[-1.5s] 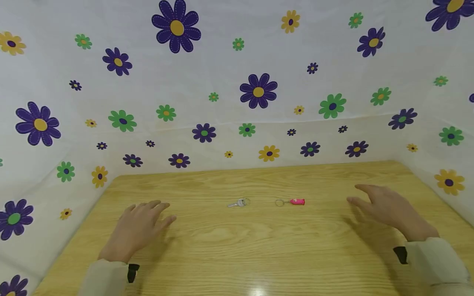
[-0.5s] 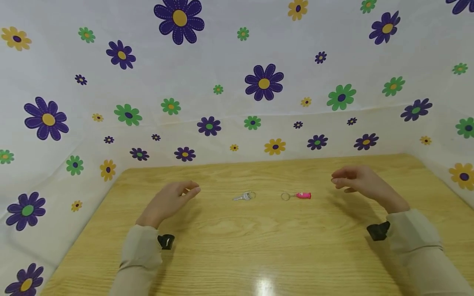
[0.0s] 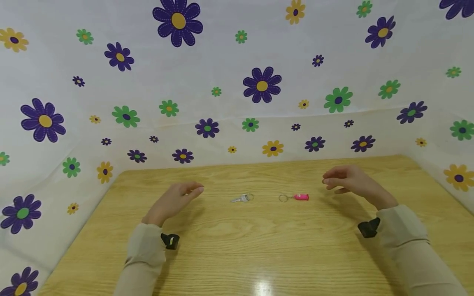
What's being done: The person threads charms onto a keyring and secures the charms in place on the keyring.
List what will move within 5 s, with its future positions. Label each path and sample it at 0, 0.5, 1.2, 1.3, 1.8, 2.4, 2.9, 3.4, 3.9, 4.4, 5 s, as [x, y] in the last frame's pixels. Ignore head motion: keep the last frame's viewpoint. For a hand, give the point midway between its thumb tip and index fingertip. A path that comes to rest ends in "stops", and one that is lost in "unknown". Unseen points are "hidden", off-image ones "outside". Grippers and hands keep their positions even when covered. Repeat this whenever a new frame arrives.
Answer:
left hand: [206, 186] [210, 182] [217, 175] [218, 174] [224, 174] [231, 177] [235, 185] [239, 188] [241, 191] [239, 195] [238, 197]
right hand: [321, 179] [315, 177] [308, 174] [307, 174] [302, 175] [296, 179] [295, 183] [294, 187] [295, 192] [295, 193] [299, 192]

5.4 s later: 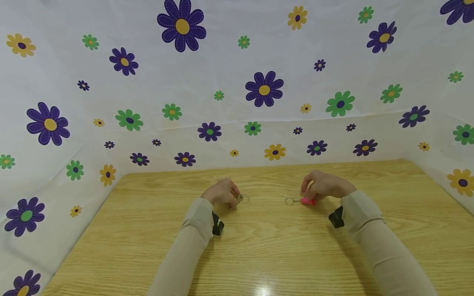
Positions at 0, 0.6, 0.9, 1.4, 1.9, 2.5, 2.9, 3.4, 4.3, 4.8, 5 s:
silver key with small ring: [239, 198] [236, 189] [238, 194] [239, 196] [243, 195] [242, 195] [241, 198] [240, 199] [241, 197] [245, 199] [246, 199]
pink charm with chain and keyring: [305, 201] [308, 202] [307, 201] [307, 198] [312, 193] [314, 197] stops
left hand: [239, 201] [240, 191] [240, 190] [241, 193] [246, 192] [247, 193] [246, 193] [245, 194] [246, 192] [250, 194] [251, 194]
right hand: [302, 195] [304, 198] [301, 199] [300, 196] [300, 187] [301, 188] [301, 187] [300, 190] stops

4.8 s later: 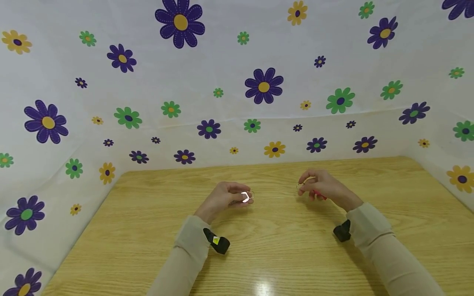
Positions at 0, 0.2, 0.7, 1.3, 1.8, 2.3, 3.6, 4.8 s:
silver key with small ring: [244, 197] [245, 197] [249, 196] [254, 196] [260, 198] [262, 197] [267, 202] [267, 199]
pink charm with chain and keyring: [315, 193] [314, 194] [311, 194] [306, 196] [305, 199] [301, 199] [294, 201] [292, 200]
left hand: [250, 191] [250, 192] [253, 191] [259, 189] [264, 189] [266, 190] [273, 195] [272, 194]
right hand: [299, 184] [297, 186] [295, 186] [292, 185] [288, 190] [283, 192] [276, 201] [274, 198]

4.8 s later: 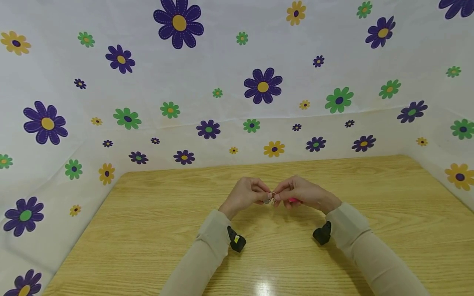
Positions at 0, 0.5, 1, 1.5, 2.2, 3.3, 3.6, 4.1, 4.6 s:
right hand: [273, 198] [274, 195] [275, 195] [277, 193] [279, 193] [272, 188] [273, 187] [276, 189] [276, 192]

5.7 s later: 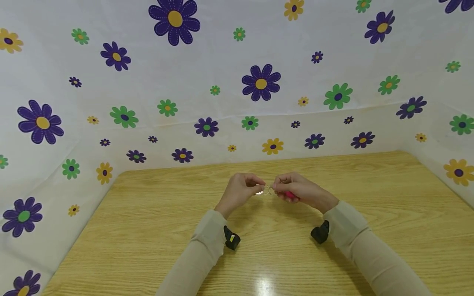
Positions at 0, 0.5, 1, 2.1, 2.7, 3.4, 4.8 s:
silver key with small ring: [259, 192] [258, 193] [260, 194] [262, 194] [256, 192] [251, 190] [255, 182]
pink charm with chain and keyring: [288, 194] [286, 193] [286, 191] [283, 188] [283, 189] [286, 189] [287, 182]
left hand: [265, 185] [264, 186] [266, 187] [267, 186] [262, 183] [256, 183] [245, 179]
right hand: [275, 189] [274, 187] [274, 184] [272, 180] [271, 182] [278, 184] [292, 180]

